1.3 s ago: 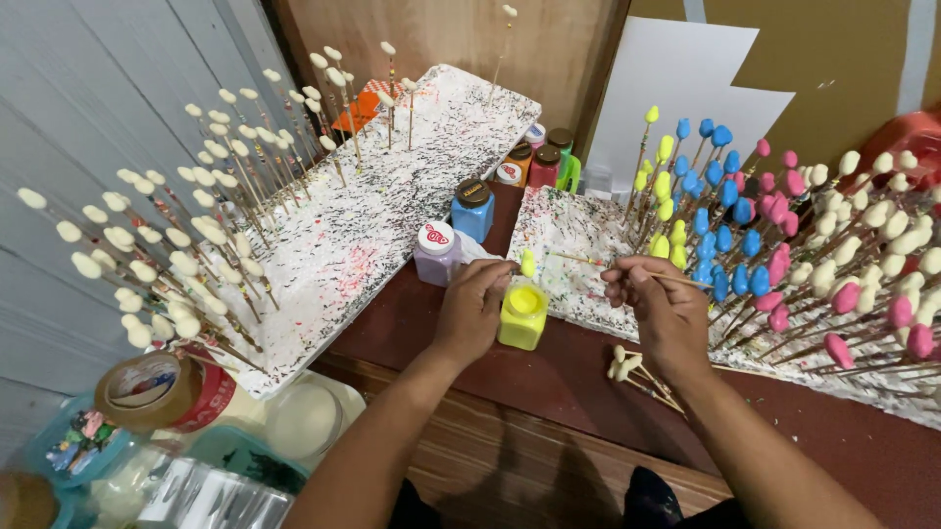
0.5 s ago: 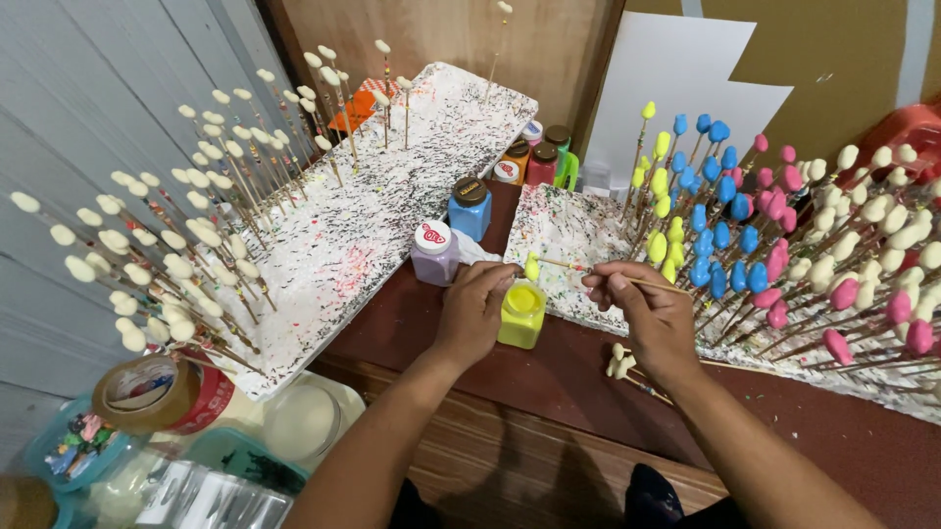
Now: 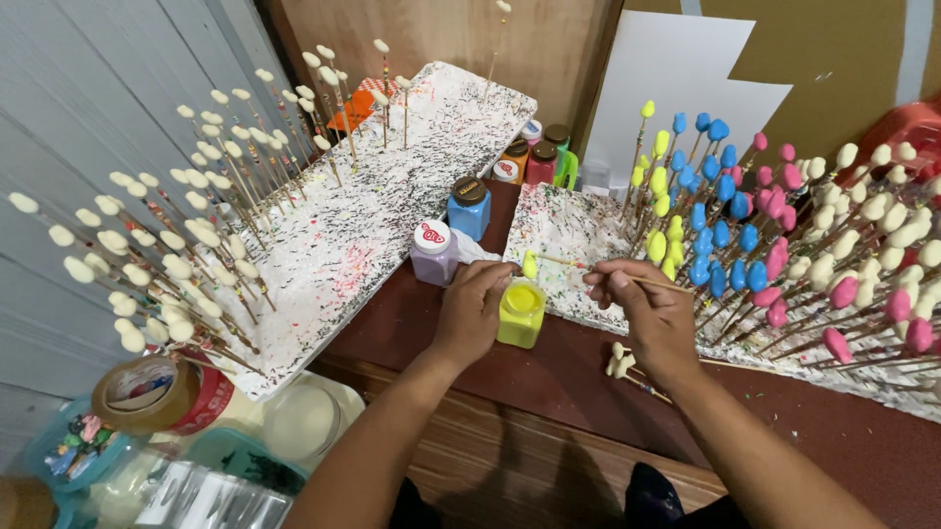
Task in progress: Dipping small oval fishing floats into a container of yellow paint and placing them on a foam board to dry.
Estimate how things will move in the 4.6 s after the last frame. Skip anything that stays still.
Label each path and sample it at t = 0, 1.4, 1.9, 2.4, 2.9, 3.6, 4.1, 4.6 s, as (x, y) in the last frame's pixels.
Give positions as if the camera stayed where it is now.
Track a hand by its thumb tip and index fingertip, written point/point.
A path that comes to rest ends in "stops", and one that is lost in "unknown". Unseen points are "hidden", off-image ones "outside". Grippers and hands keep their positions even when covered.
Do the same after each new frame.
yellow-painted oval float on a stick: (529, 266) (501, 253) (525, 262) (525, 263) (525, 264) (505, 249) (500, 249) (499, 255)
thin wooden paint applicator stick: (615, 275) (584, 294) (610, 284) (603, 289) (602, 289) (596, 286) (582, 305) (583, 300)
left hand: (502, 279)/(518, 270) (483, 267)/(500, 258) (499, 275)/(515, 264) (501, 276)/(517, 267) (500, 275)/(516, 266) (488, 267)/(504, 256) stops
right hand: (617, 275)/(600, 265) (567, 289)/(555, 301) (619, 290)/(600, 276) (606, 292)/(587, 281) (606, 291)/(587, 282) (600, 283)/(582, 277) (560, 299)/(549, 293) (562, 295)/(551, 290)

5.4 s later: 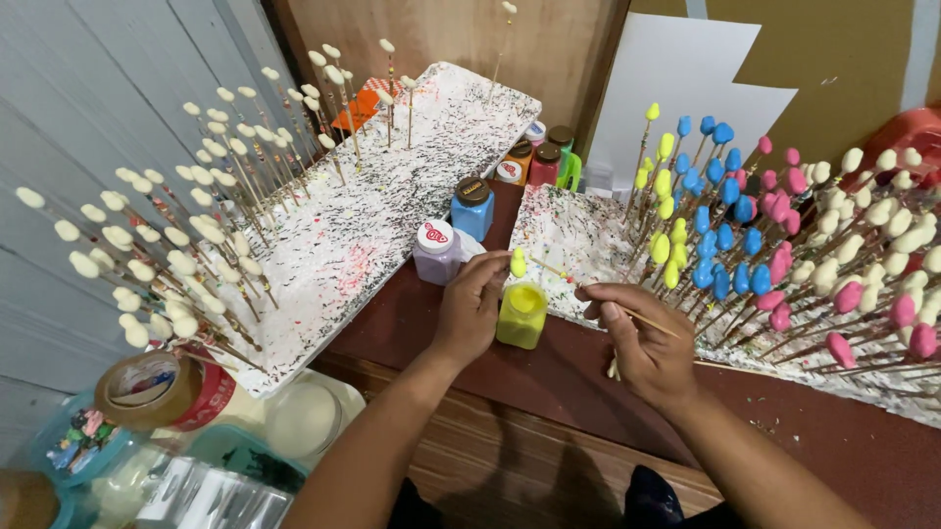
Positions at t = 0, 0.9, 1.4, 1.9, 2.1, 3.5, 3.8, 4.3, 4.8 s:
yellow-painted oval float on a stick: (518, 264) (520, 265) (510, 257) (509, 256) (509, 256) (518, 264) (520, 264) (516, 263) (490, 224)
thin wooden paint applicator stick: (601, 297) (603, 294) (595, 296) (584, 307) (584, 307) (596, 301) (598, 300) (611, 288) (562, 279)
left hand: (498, 271)/(517, 262) (500, 271)/(519, 262) (492, 268)/(509, 258) (490, 266)/(509, 257) (491, 265)/(510, 258) (498, 272)/(516, 265) (498, 274)/(517, 264) (499, 272)/(516, 263) (480, 253)/(495, 237)
right hand: (608, 303)/(591, 293) (608, 298)/(591, 285) (579, 291)/(565, 283) (561, 302)/(549, 296) (560, 303)/(549, 298) (601, 306)/(584, 294) (601, 305)/(585, 290) (617, 293)/(598, 276) (567, 312)/(559, 288)

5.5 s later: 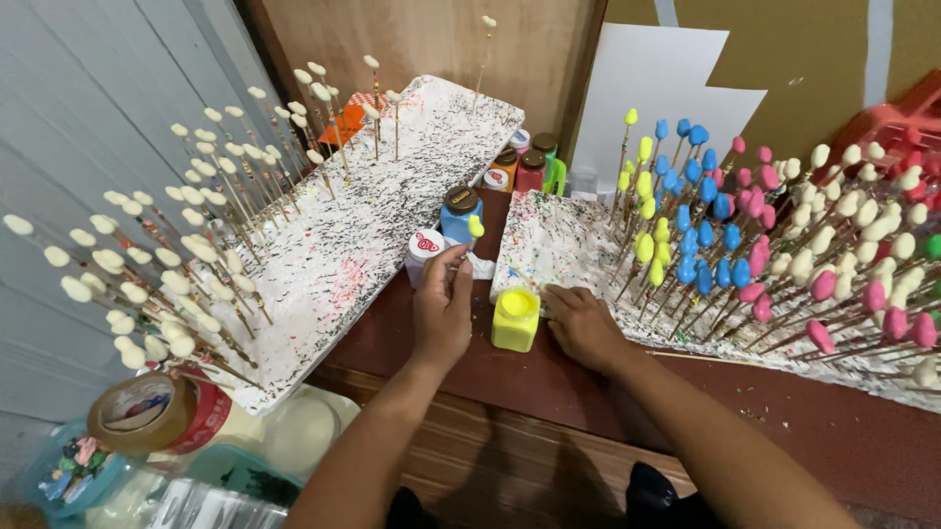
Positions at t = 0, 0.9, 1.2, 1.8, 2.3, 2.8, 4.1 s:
yellow-painted oval float on a stick: (475, 228) (626, 243) (642, 261) stops
left hand: (467, 267)/(467, 246) (617, 276)/(618, 263) (627, 287)/(632, 279) (633, 290)/(641, 283) (634, 290)/(642, 284) (635, 289)/(643, 283) (640, 288)/(635, 279)
right hand: (551, 326)/(544, 299) (671, 356)/(663, 338) (669, 356)/(663, 341) stops

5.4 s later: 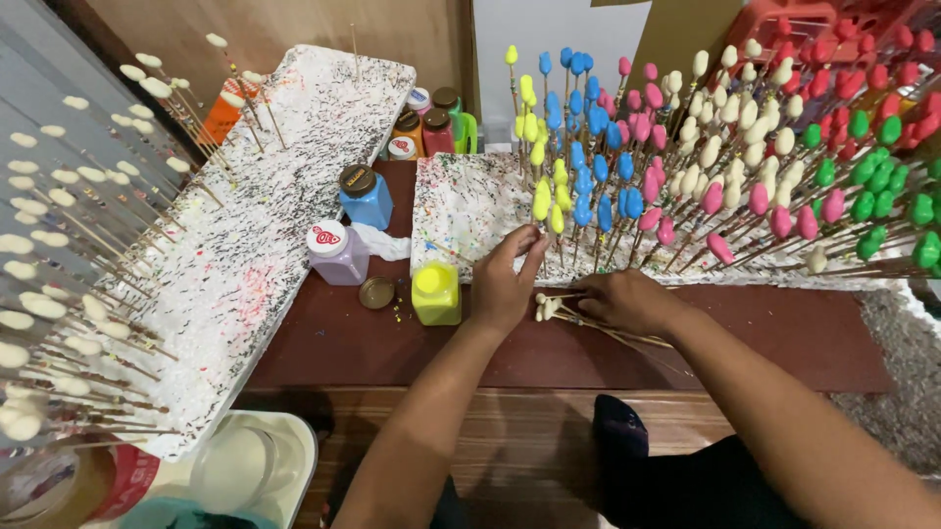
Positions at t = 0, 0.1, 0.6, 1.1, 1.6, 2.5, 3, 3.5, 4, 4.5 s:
cream oval float on a long stick: (591, 323) (591, 323) (591, 323) (591, 323) (591, 323) (538, 311) (548, 304) (573, 305) (587, 315) (583, 327)
cream oval float on a long stick: (608, 345) (608, 345) (608, 345) (608, 345) hidden hidden (551, 356) (568, 348) (558, 383) (542, 388)
cream oval float on a long stick: hidden hidden hidden hidden hidden hidden hidden (568, 278) (573, 290) (578, 294)
left hand: (545, 243)/(537, 230) (545, 244)/(537, 228) (529, 247)/(522, 227) (454, 242)/(449, 224) (443, 251)/(442, 234) (492, 287)/(493, 266) (525, 323)/(530, 284) (523, 320)/(523, 282) (519, 321)/(520, 291) (519, 312)/(516, 289)
right hand: (583, 306)/(579, 291) (580, 305)/(576, 291) (578, 307)/(574, 298) (566, 314)/(569, 309) (565, 313)/(572, 309) (540, 309)/(550, 305) (543, 302)/(546, 291) (551, 305)/(553, 295) (546, 336)/(557, 317) (534, 356)/(553, 339)

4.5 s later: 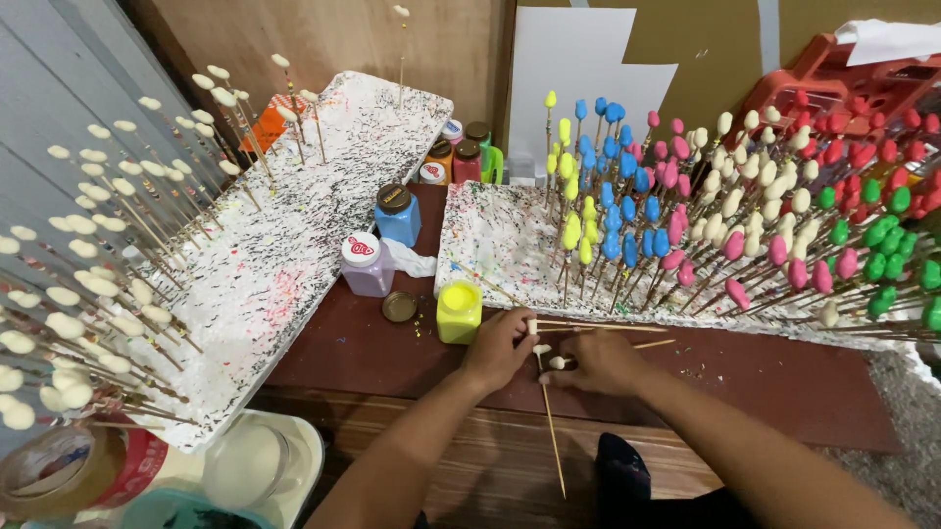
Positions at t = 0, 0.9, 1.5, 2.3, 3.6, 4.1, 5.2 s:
cream oval float on a long stick: (606, 353) (601, 338) (521, 329) (491, 276) (509, 276) (496, 307) (518, 286)
cream oval float on a long stick: (550, 417) (567, 364) stops
cream oval float on a long stick: (594, 326) hidden hidden hidden (548, 333) stops
left hand: (534, 339)/(533, 316) (538, 349)/(540, 312) (443, 302)/(444, 293) (405, 317)/(404, 299) (436, 290)/(429, 275) (435, 290)/(434, 286) (441, 289)/(442, 282)
right hand: (546, 382)/(566, 368) (571, 344)/(566, 340) (537, 293)/(499, 302) (488, 275)/(494, 296) (552, 274)/(536, 273) (506, 316)/(495, 303) (567, 282)/(552, 279)

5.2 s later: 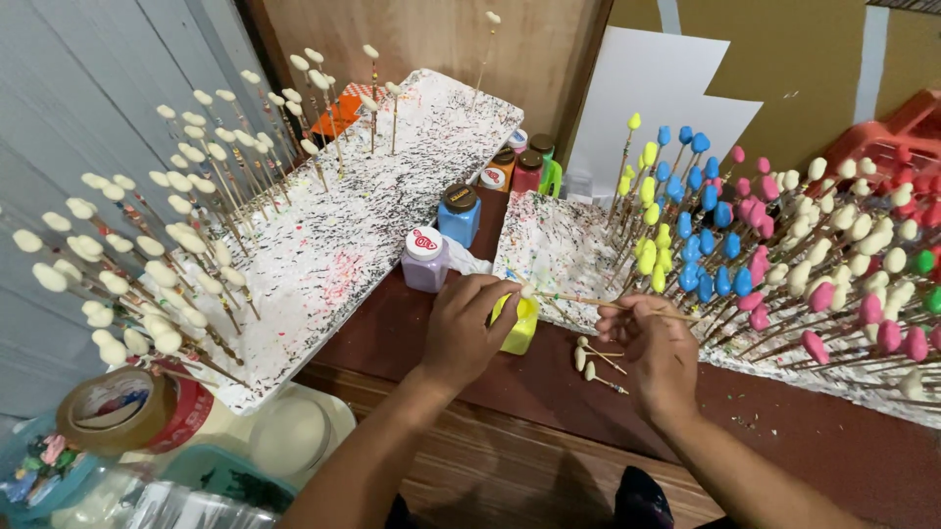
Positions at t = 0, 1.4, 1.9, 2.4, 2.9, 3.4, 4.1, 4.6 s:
cream oval float on a long stick: (603, 304) (590, 301) (585, 300) (576, 308) (574, 308) (575, 311) (580, 325) (582, 347)
left hand: (515, 295)/(519, 288) (515, 294)/(511, 275) (501, 291)/(497, 287) (458, 294)/(473, 286) (454, 288)/(465, 285) (456, 290)/(470, 289) (526, 310)/(542, 319) (536, 317)/(547, 322)
right hand: (643, 307)/(626, 301) (624, 306)/(604, 296) (608, 302)/(593, 293) (562, 302)/(560, 312) (553, 303)/(556, 318) (549, 304)/(553, 320) (585, 325)/(574, 328) (614, 386)/(581, 346)

